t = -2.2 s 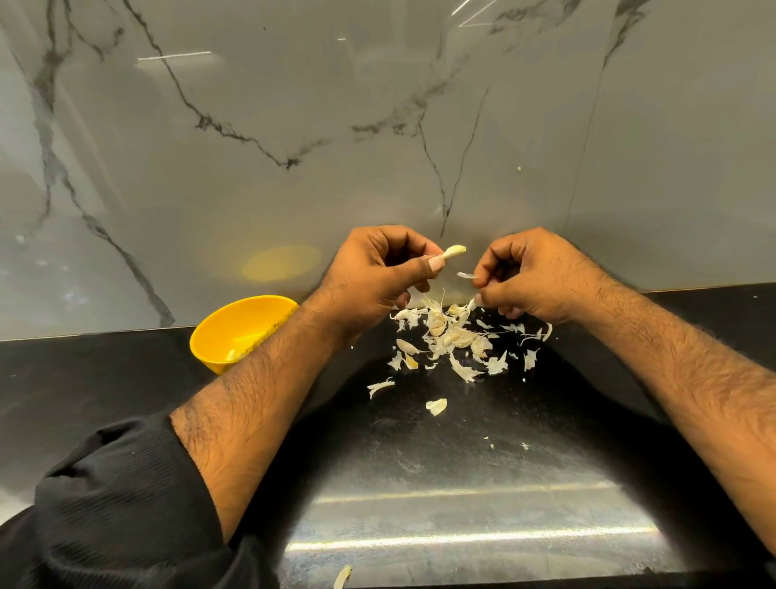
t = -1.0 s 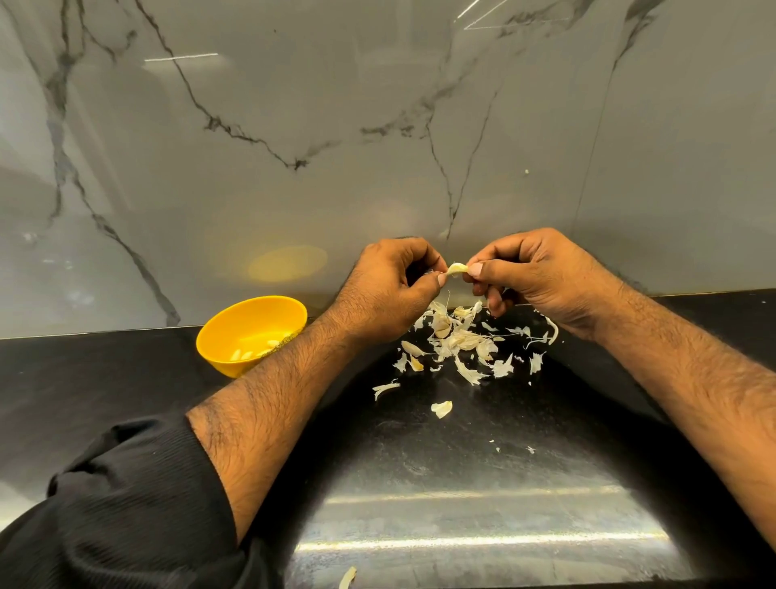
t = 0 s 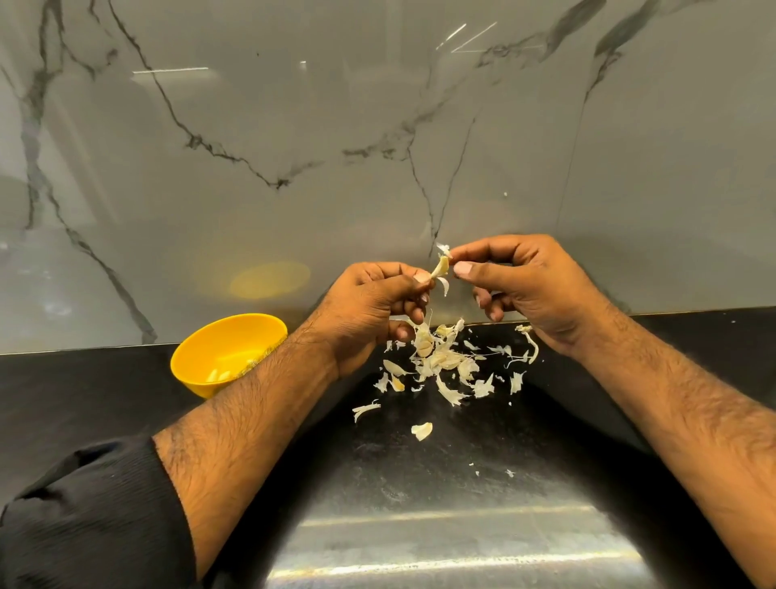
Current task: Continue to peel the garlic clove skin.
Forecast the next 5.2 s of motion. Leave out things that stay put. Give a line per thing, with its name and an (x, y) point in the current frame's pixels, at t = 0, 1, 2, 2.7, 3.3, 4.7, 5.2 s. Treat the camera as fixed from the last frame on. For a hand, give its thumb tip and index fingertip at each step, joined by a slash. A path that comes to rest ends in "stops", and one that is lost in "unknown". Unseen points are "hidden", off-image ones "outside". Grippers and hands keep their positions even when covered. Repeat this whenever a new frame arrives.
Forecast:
pale garlic clove: (440, 267) (442, 270) (441, 279) (442, 283) (441, 278) (440, 287) (437, 284)
left hand: (425, 283)/(435, 292) (430, 287)/(428, 294) (423, 281)/(429, 286) (429, 291)/(432, 294) (426, 287)/(426, 297) (431, 302)/(414, 287) (418, 296)/(402, 288)
right hand: (462, 273)/(453, 262) (451, 273)/(442, 276) (448, 289)/(440, 277) (447, 291)/(443, 281) (449, 290)/(442, 278) (451, 283)/(447, 285) (447, 286)/(449, 282)

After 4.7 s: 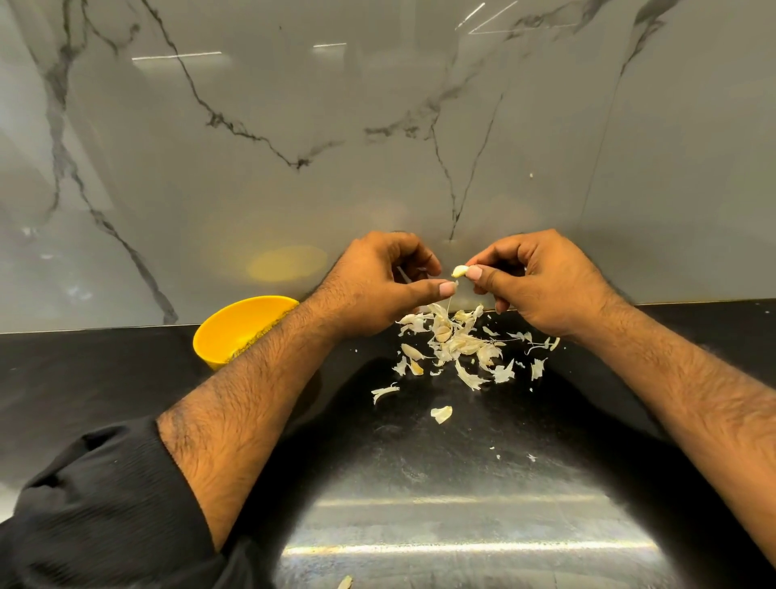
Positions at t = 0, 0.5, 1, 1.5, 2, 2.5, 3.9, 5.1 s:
left hand: (451, 286)/(434, 271) (438, 280)/(422, 272) (442, 274)/(423, 283) (436, 263)/(424, 300) (443, 275)/(438, 269) (439, 277)/(439, 268) (455, 271)/(453, 264) (438, 261)/(440, 262)
right hand: (472, 267)/(468, 269) (468, 270)/(470, 266) (474, 262)/(468, 260) (479, 258)/(474, 258) (474, 268)/(469, 273) (480, 269)/(465, 270) (476, 255)/(475, 279) (465, 258)/(457, 246)

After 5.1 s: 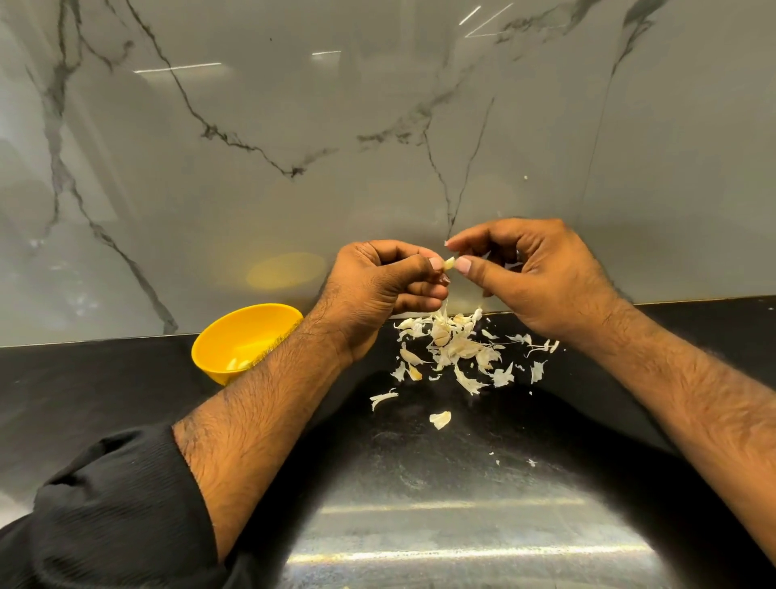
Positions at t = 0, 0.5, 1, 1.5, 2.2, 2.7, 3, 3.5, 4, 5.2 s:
left hand: (434, 266)/(436, 266) (443, 271)/(439, 263) (438, 268)/(442, 253) (433, 270)/(439, 253) (435, 269)/(439, 249) (440, 276)/(440, 263) (439, 282)/(437, 269) (439, 280)/(443, 262) (438, 284)/(430, 269) (438, 274)/(440, 260)
right hand: (461, 262)/(452, 250) (470, 257)/(460, 258) (466, 268)/(454, 265) (461, 264)/(460, 265) (464, 266)/(455, 272) (464, 274)/(455, 277) (455, 277)/(454, 280) (465, 271)/(465, 279) (457, 274)/(455, 273) (462, 266)/(458, 266)

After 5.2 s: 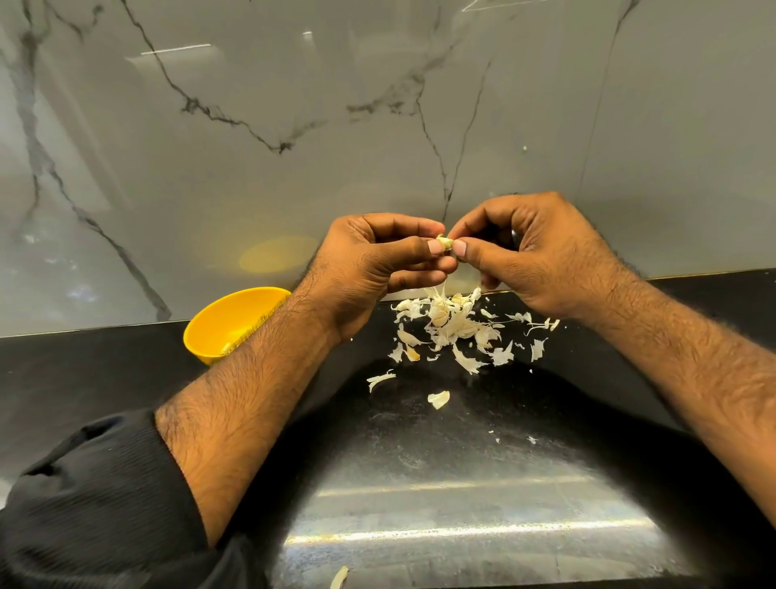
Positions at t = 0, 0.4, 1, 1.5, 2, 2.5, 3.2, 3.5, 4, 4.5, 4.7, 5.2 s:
pale garlic clove: (445, 243) (443, 242) (440, 258) (445, 256) (450, 263) (439, 240) (441, 241) (447, 242) (449, 241) (441, 239) (441, 241) (457, 243)
left hand: (434, 251)/(437, 237) (434, 255)/(437, 235) (430, 259)/(434, 248) (440, 268)/(434, 248) (434, 269)/(426, 245) (425, 245)/(434, 232) (426, 240)/(434, 243) (430, 253)/(435, 242) (431, 251)/(435, 245) (423, 247)/(428, 242) (422, 247)/(427, 242) (420, 264)/(420, 245)
right hand: (459, 242)/(455, 243) (458, 243)/(454, 241) (454, 254)/(445, 253) (452, 257)/(453, 261) (457, 255)/(461, 265) (489, 262)/(470, 263) (474, 229)/(475, 270) (459, 243)/(456, 250) (465, 248)/(464, 254) (494, 241)/(493, 277) (458, 254)/(459, 254) (462, 254)/(459, 242)

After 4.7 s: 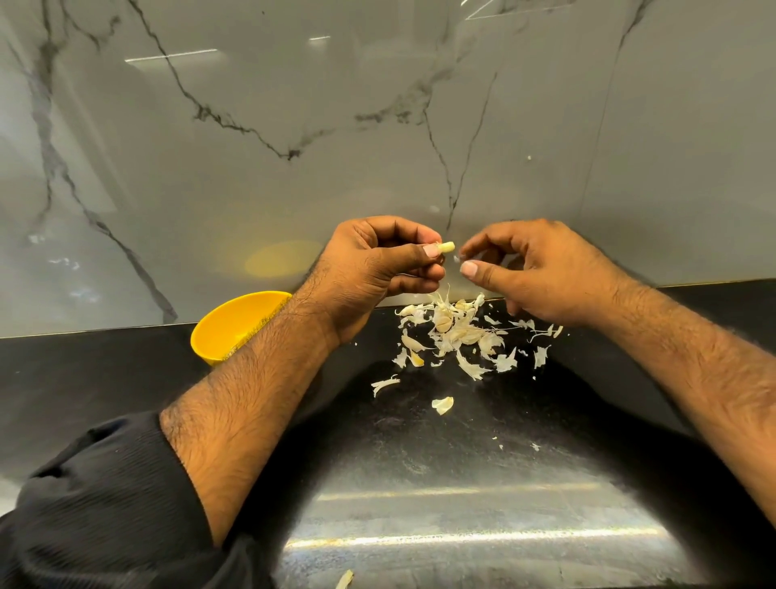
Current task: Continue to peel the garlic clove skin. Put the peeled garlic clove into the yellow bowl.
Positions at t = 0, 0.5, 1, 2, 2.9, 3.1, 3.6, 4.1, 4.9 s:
pale garlic clove: (446, 248) (462, 250) (456, 259) (455, 264) (446, 267) (446, 268) (446, 268) (459, 267) (472, 258)
left hand: (427, 254)/(432, 248) (425, 270)/(425, 252) (435, 273)/(435, 272) (444, 275)/(430, 250) (432, 273)/(428, 265) (433, 275)/(427, 266) (432, 276)/(428, 265) (424, 274)/(428, 264) (439, 272)/(439, 264)
right hand: (462, 261)/(463, 261) (467, 261)/(464, 249) (465, 275)/(464, 258) (466, 270)/(460, 257) (472, 258)/(475, 283) (470, 275)/(476, 259) (465, 293)/(460, 247) (462, 271)/(460, 259) (477, 246)/(471, 252)

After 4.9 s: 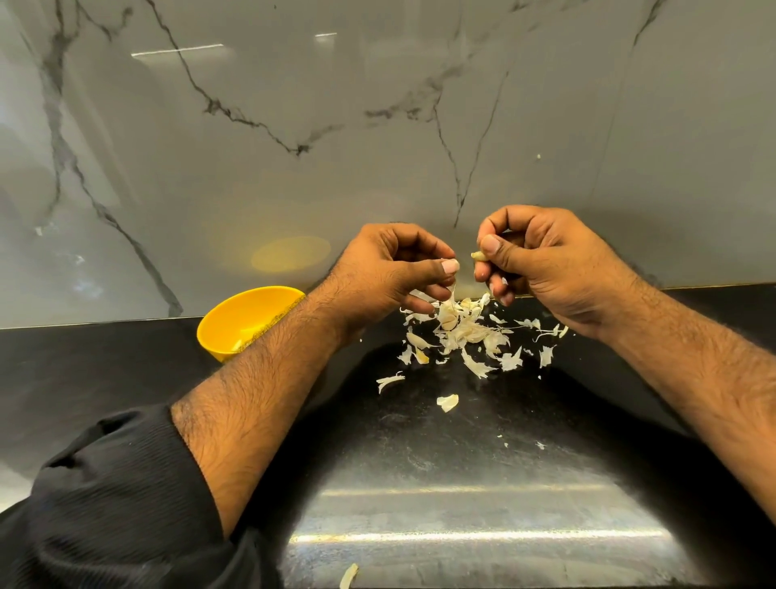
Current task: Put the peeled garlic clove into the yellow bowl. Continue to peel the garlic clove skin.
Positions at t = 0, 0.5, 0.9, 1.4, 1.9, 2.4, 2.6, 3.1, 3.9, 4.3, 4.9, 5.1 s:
pale garlic clove: (479, 256) (465, 256) (442, 260) hidden hidden hidden hidden hidden hidden hidden hidden hidden
tan unpeeled garlic clove: (417, 340) (417, 340) (417, 340) (417, 340) (417, 340) (415, 342) (415, 343) (431, 313) (494, 290) (501, 306) (500, 313) (504, 314)
left hand: (445, 269)/(445, 262) (434, 265)/(431, 257) (375, 234)/(370, 233) (220, 213)/(214, 225) (335, 245)/(317, 266) (400, 250)/(389, 253) (380, 243)/(373, 249) (395, 255)/(387, 258) (427, 260)/(420, 264) (439, 265)/(432, 266) (444, 271)/(435, 272) (444, 272)/(435, 274)
right hand: (485, 244)/(479, 251) (476, 259)/(470, 251) (454, 265)/(452, 259) (265, 293)/(261, 295) (425, 288)/(428, 277) (405, 332)/(421, 330) (413, 339)/(417, 336) (426, 321)/(424, 312) (493, 296)/(485, 283) (507, 309)/(501, 305) (499, 315)/(494, 307) (505, 314)/(498, 311)

